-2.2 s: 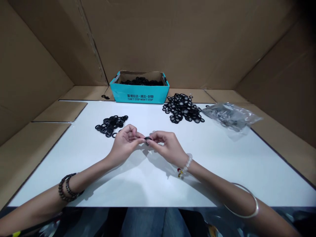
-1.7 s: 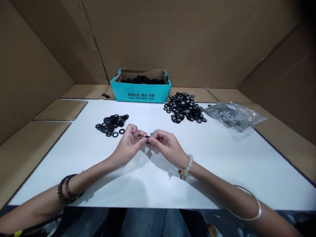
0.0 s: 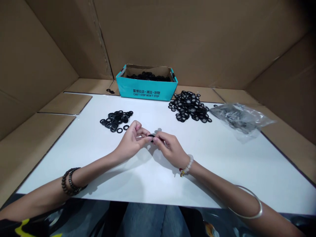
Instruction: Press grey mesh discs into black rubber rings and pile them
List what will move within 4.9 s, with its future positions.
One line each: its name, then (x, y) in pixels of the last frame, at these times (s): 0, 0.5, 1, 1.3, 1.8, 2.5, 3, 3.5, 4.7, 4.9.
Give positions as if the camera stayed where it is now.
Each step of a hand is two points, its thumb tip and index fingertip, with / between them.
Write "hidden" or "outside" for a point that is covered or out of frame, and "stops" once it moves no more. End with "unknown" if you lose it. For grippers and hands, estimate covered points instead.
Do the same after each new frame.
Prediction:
black rubber ring: (152, 136) (149, 135) (153, 141) (151, 139) (177, 116) hidden hidden hidden hidden hidden
black rubber ring: hidden hidden hidden hidden hidden (132, 123) (145, 129) (151, 131) (153, 136) (154, 136)
left hand: (153, 137)/(139, 132) (151, 136)/(141, 129) (154, 140)/(145, 132) (153, 139)/(143, 131) (129, 130)/(127, 125) (134, 126)/(133, 122) (149, 133)/(148, 127) (152, 135)/(151, 128) (152, 137)/(151, 139) (152, 137)/(151, 139)
right hand: (154, 138)/(157, 147) (153, 143)/(150, 131) (151, 146)/(152, 135) (153, 145)/(148, 135) (177, 117)/(177, 113) (156, 137)/(153, 137) (159, 132)/(157, 134) (154, 135)/(154, 132) (154, 137)/(154, 139) (155, 135)/(155, 138)

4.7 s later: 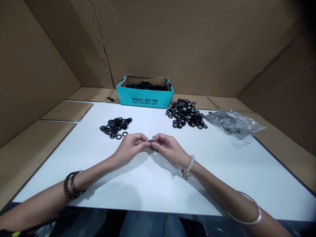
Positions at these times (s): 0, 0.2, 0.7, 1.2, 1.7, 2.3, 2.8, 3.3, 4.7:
right hand: (152, 143)/(152, 145) (153, 141)/(153, 144) (153, 143)/(153, 147) (151, 144)/(155, 148) (153, 144)/(156, 150) (153, 141)/(156, 148) (153, 146)/(158, 155) (157, 139)/(158, 151) (158, 141)/(154, 151)

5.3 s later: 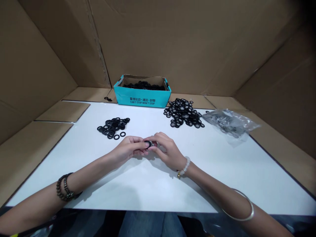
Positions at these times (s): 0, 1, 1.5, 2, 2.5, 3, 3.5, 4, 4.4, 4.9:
black rubber ring: (148, 144) (147, 146) (161, 127) hidden hidden hidden hidden hidden hidden hidden
black rubber ring: (122, 134) (122, 134) (123, 134) (124, 134) (131, 130) (149, 141) stops
grey mesh disc: hidden hidden hidden hidden (156, 138) (149, 142) (149, 143) (149, 143) (150, 141) hidden
left hand: (150, 145)/(149, 148) (150, 147)/(149, 151) (144, 139)/(142, 132) (124, 135)/(124, 135) (130, 130)/(131, 130) (149, 141)/(147, 139) (149, 144)/(147, 145) (149, 145)/(146, 147) (147, 144)/(147, 145) (151, 144)/(148, 146)
right hand: (149, 147)/(144, 142) (149, 151)/(144, 141) (160, 130)/(160, 126) (163, 132)/(162, 133) (159, 140)/(159, 140) (147, 143)/(151, 138) (148, 145)/(150, 146) (150, 142)/(150, 144) (151, 144)/(151, 147) (149, 147)/(154, 150)

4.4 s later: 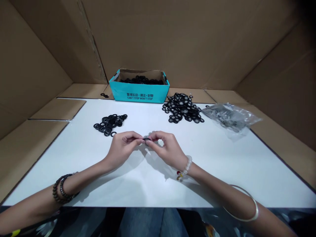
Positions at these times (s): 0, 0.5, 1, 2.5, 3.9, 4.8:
right hand: (147, 141)/(148, 144) (146, 144)/(151, 147) (148, 141)/(152, 148) (145, 141)/(148, 146) (147, 145)/(155, 151) (148, 147)/(153, 153)

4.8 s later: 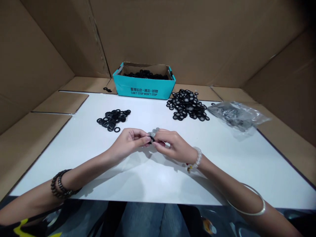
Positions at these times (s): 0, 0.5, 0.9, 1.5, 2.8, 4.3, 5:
right hand: (153, 143)/(159, 150) (154, 144)/(161, 151) (154, 143)/(162, 150) (154, 143)/(162, 150) (156, 140)/(156, 150) (153, 139)/(155, 152) (153, 139)/(155, 144)

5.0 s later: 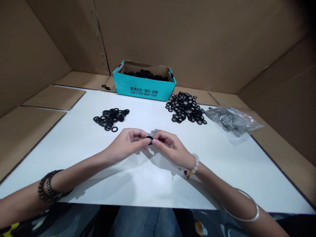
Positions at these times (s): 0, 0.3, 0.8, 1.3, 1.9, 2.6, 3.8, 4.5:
black rubber ring: (149, 140) (154, 134) (152, 138) (154, 140) (153, 139) (152, 136) (178, 117) hidden
left hand: (153, 141)/(151, 143) (152, 137)/(150, 138) (152, 138)/(149, 140) (152, 140)/(150, 142) (150, 139)/(149, 141) (151, 135)/(149, 140) (124, 116)/(122, 115) (154, 140)/(151, 140)
right hand: (152, 141)/(154, 146) (156, 137)/(160, 143) (157, 140)/(161, 146) (155, 141)/(155, 143) (154, 141)/(154, 142) (153, 142)/(150, 131) (179, 118)/(177, 114) (150, 139)/(150, 135)

